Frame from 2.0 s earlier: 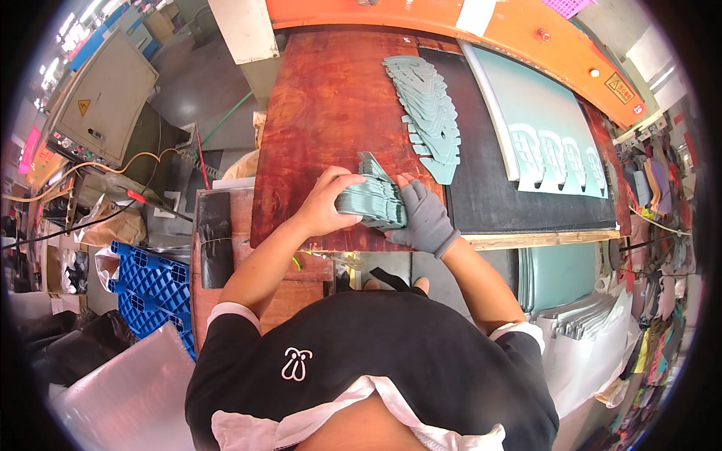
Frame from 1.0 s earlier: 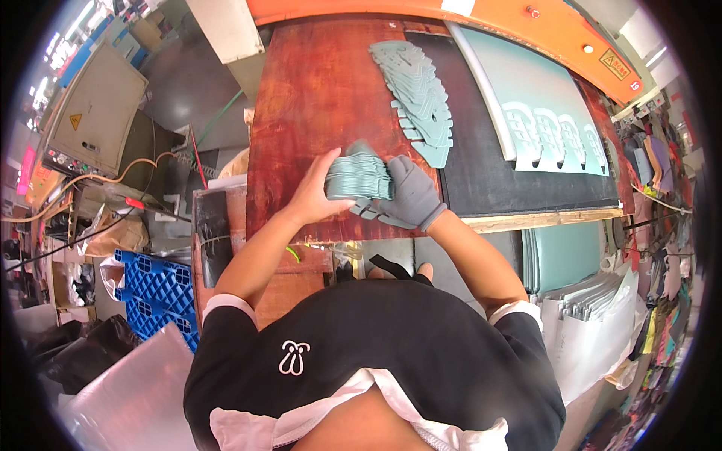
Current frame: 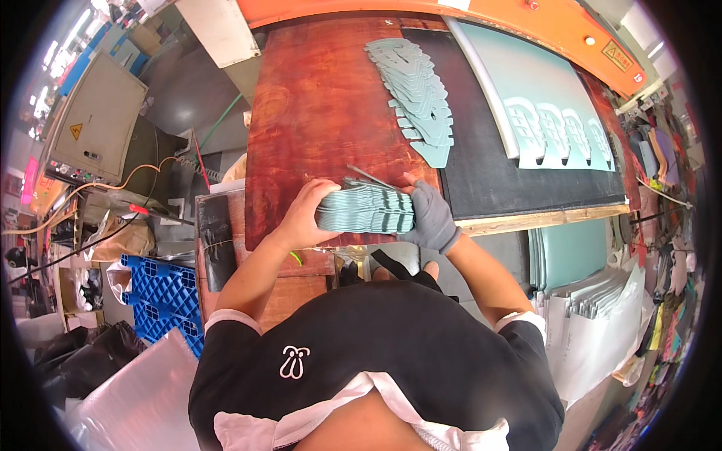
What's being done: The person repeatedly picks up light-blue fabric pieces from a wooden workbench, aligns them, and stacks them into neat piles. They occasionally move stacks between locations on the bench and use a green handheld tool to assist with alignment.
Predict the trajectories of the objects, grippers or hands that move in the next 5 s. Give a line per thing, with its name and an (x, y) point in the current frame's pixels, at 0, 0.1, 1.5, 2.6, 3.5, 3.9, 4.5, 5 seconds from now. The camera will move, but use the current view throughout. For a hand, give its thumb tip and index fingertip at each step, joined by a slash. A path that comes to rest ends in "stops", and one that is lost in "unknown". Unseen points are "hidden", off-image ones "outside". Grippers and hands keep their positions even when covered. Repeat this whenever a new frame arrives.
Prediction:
stack of light-blue fabric cutouts: (365, 210) (363, 211) (378, 328) (328, 372) (279, 376) (281, 374) (294, 369) (287, 370)
left hand: (338, 229)/(337, 188) (339, 229)/(338, 185) (322, 318)/(327, 289) (290, 359)/(302, 348) (260, 372)/(251, 360) (250, 376)/(249, 367) (267, 381)/(271, 370) (253, 361)/(270, 351)
right hand: (395, 227)/(404, 188) (392, 228)/(399, 190) (404, 310)/(381, 299) (337, 360)/(332, 342) (293, 356)/(295, 344) (292, 346)/(295, 330) (260, 332)/(268, 325) (286, 354)/(299, 348)

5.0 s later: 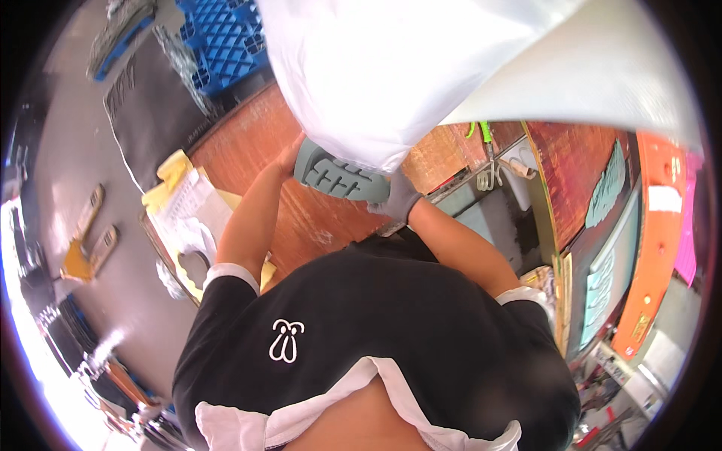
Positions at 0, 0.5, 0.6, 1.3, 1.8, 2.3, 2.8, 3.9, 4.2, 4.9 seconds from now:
stack of light-blue fabric cutouts: (607, 187) (607, 187) (607, 187) (607, 187) (590, 179) (595, 184) (597, 187) (591, 192) (586, 190) (585, 195)
left hand: (304, 130)/(319, 141) (285, 121)/(294, 119) (312, 125)/(310, 116) (582, 194)/(586, 184) (605, 177)/(610, 164) (597, 196)/(603, 184) (601, 191)/(610, 180) (606, 185)/(601, 172) (603, 167)/(601, 168) (603, 172)/(600, 179)
right hand: (376, 166)/(372, 174) (436, 183)/(427, 192) (452, 195)/(442, 197) (565, 273)/(561, 263) (593, 239)/(584, 231) (599, 208)/(586, 208) (598, 193)/(598, 210) (593, 198)/(606, 206) (579, 208)/(604, 208) (580, 211)/(602, 214)

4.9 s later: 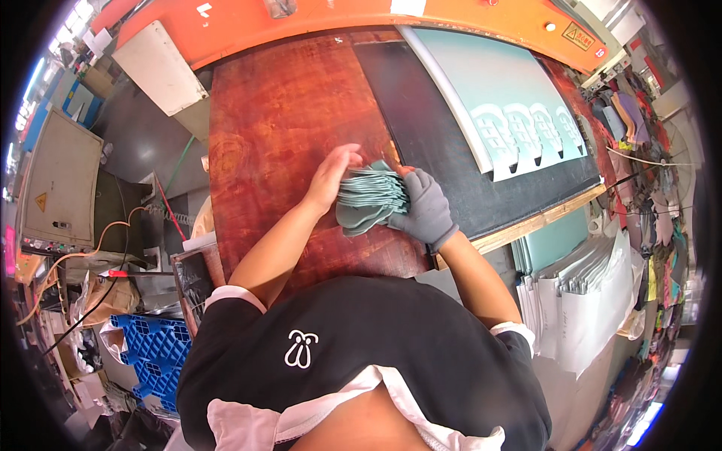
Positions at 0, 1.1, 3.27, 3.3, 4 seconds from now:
stack of light-blue fabric cutouts: (370, 196) (363, 171) (502, 289) (512, 291) (480, 303)
green air blow gun: hidden hidden (491, 345) (490, 353) (462, 374)
left hand: (343, 152)/(357, 150) (345, 172)/(375, 178) (511, 241)/(525, 252) (521, 250)/(532, 261) (485, 300)/(488, 289)
right hand: (389, 213)/(403, 168) (369, 171)/(385, 148) (479, 351)/(473, 345) (478, 356)/(474, 350) (452, 371)/(452, 374)

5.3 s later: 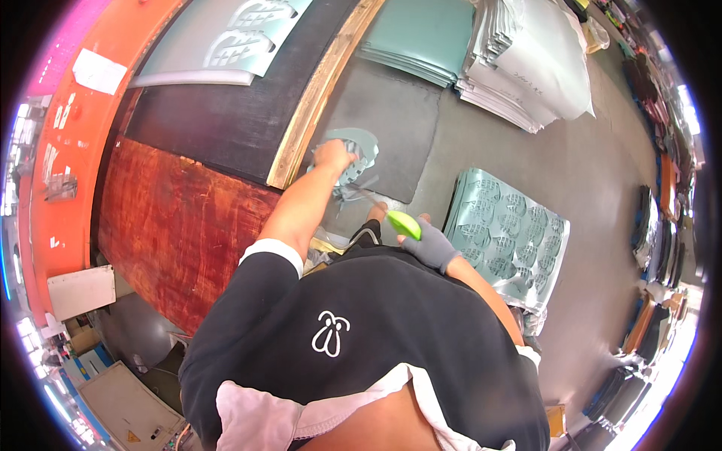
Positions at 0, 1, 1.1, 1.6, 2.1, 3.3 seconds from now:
stack of light-blue fabric cutouts: (347, 158) (361, 175) (360, 174) (341, 179) (335, 166) (339, 169)
green air blow gun: (404, 224) (444, 211) (419, 223) (437, 208) (429, 216) (412, 223)
left hand: (348, 154)/(340, 152) (373, 167)/(379, 164) (370, 169)/(376, 165) (358, 179)/(363, 172) (351, 159)/(346, 147) (354, 157)/(345, 145)
right hand: (404, 232)/(414, 220) (424, 223)/(432, 220) (421, 227)/(430, 222) (423, 220)/(433, 219) (417, 230)/(428, 228) (413, 229)/(423, 223)

